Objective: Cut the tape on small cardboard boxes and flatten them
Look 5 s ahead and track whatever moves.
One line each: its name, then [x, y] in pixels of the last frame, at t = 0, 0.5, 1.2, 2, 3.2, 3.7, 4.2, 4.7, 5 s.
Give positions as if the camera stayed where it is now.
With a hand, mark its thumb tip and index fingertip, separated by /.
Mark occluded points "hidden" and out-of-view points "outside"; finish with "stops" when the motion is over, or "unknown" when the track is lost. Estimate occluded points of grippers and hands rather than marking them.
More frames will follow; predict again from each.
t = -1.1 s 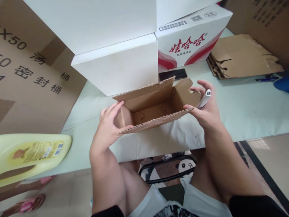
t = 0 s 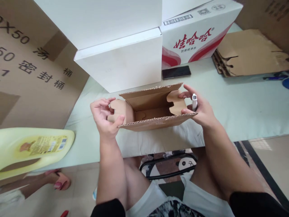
small brown cardboard box: [154, 110] [154, 109] [155, 106] [146, 85] [166, 103] [164, 101] [164, 103] stops
white utility knife: [195, 102] [195, 99] [192, 99] [190, 97] [233, 94] [201, 110] [190, 110] [192, 118] [208, 117]
left hand: [123, 115]/[108, 103] [122, 121]/[137, 110] [143, 117]/[138, 107] [131, 100]/[141, 102] [170, 125]/[173, 111] [182, 132]/[180, 113] [181, 136]/[178, 114] [174, 134]/[172, 115] [172, 134]/[171, 116]
right hand: [177, 110]/[180, 85] [187, 102]/[180, 89] [178, 104]/[178, 93] [177, 100]/[177, 93] [215, 87]/[204, 93] [184, 109]/[182, 104] [177, 108]/[174, 104] [178, 115]/[175, 114] [188, 112]/[185, 111]

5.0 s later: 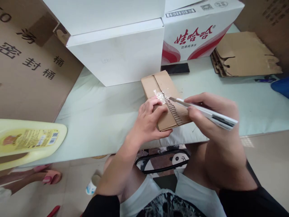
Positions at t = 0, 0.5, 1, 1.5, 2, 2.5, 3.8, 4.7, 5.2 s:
small brown cardboard box: [163, 99] [162, 97] [161, 97] [162, 97] [156, 98] [142, 96] [152, 92] [150, 111] [147, 111]
white utility knife: [205, 113] [185, 107] [179, 110] [190, 118] [209, 95] [181, 97] hidden [182, 90] [182, 90]
left hand: [169, 129]/[168, 111] [176, 130]/[174, 111] [175, 130]/[172, 111] [172, 130]/[169, 112] [162, 126]/[154, 106] [127, 108]/[120, 97] [128, 109]/[129, 107] [124, 97]/[127, 103] [126, 99]/[125, 99]
right hand: [187, 107]/[183, 107] [174, 103]/[171, 100] [171, 105]/[169, 105] [178, 115]/[176, 116] [203, 82]/[197, 86] [184, 103]/[179, 93] [168, 103]/[174, 96] [174, 129]/[172, 125] [190, 103]/[182, 107]

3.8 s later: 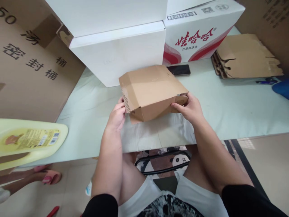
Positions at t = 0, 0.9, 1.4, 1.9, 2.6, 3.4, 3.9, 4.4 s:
small brown cardboard box: [153, 93] [151, 112] [147, 112] [162, 130] [150, 104] [287, 56] [261, 58] [243, 59]
left hand: [129, 110]/[130, 107] [125, 98]/[128, 104] [127, 100]/[126, 100] [141, 109]/[140, 105] [119, 99]/[118, 97] [119, 96]/[121, 101] [121, 95]/[124, 101] [114, 94]/[118, 100]
right hand: [169, 105]/[175, 97] [175, 130]/[173, 126] [192, 104]/[183, 108] [177, 101]/[179, 106] [197, 92]/[179, 98] [269, 96]/[284, 91] unknown

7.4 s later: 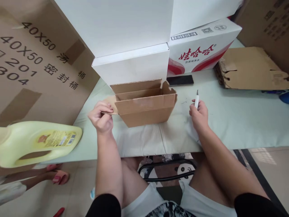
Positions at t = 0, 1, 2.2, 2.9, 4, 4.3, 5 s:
small brown cardboard box: [144, 104] [155, 112] [157, 111] [149, 103] [164, 111] [165, 111] [169, 111]
white utility knife: [197, 101] [191, 103] [185, 101] [200, 99] [177, 107] [203, 98] [203, 115]
left hand: [111, 113]/[111, 115] [134, 125]/[119, 104] [141, 115]/[140, 107] [141, 118]/[132, 100] [159, 122]/[164, 114] [159, 124]/[165, 114] [174, 128]/[177, 117]
right hand: [191, 106]/[193, 103] [178, 112]/[179, 104] [176, 108]/[181, 104] [190, 98]/[195, 100] [174, 110]/[169, 107] [206, 93]/[206, 87] [181, 105]/[180, 103]

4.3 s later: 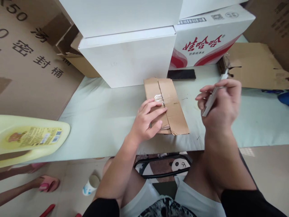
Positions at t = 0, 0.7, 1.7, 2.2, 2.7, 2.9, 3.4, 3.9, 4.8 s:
small brown cardboard box: [166, 107] [170, 107] [169, 107] [169, 108] [171, 109] [171, 109] [154, 100] [149, 93] [158, 96]
white utility knife: [215, 93] hidden [193, 109] [192, 112] [241, 115] [250, 103] [188, 102] [193, 99] [193, 99]
left hand: [159, 121]/[166, 111] [176, 127]/[180, 115] [178, 128]/[179, 117] [184, 139]/[177, 113] [182, 138]/[177, 113] [177, 135]/[173, 115] [145, 116]/[136, 104] unknown
right hand: [218, 88]/[218, 82] [189, 101]/[187, 99] [178, 106]/[174, 101] [176, 108]/[174, 106] [203, 107]/[200, 108] [230, 87]/[218, 87] [190, 105]/[185, 97] [184, 98]/[176, 102] [178, 104]/[183, 104]

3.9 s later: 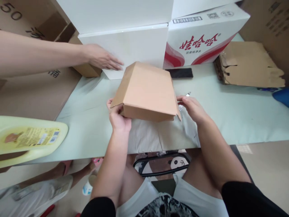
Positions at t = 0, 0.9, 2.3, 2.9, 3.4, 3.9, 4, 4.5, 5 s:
small brown cardboard box: [147, 92] [155, 95] [148, 110] [160, 132] [163, 126] [162, 96] [201, 95] outside [254, 54]
right hand: [180, 97]/[174, 101] [175, 103]/[180, 103] [188, 101]/[178, 111] [176, 113]/[173, 97] [183, 96]/[176, 100] [178, 118]/[175, 110] [206, 118]/[207, 111] [266, 67]/[275, 68] [214, 89]/[216, 90]

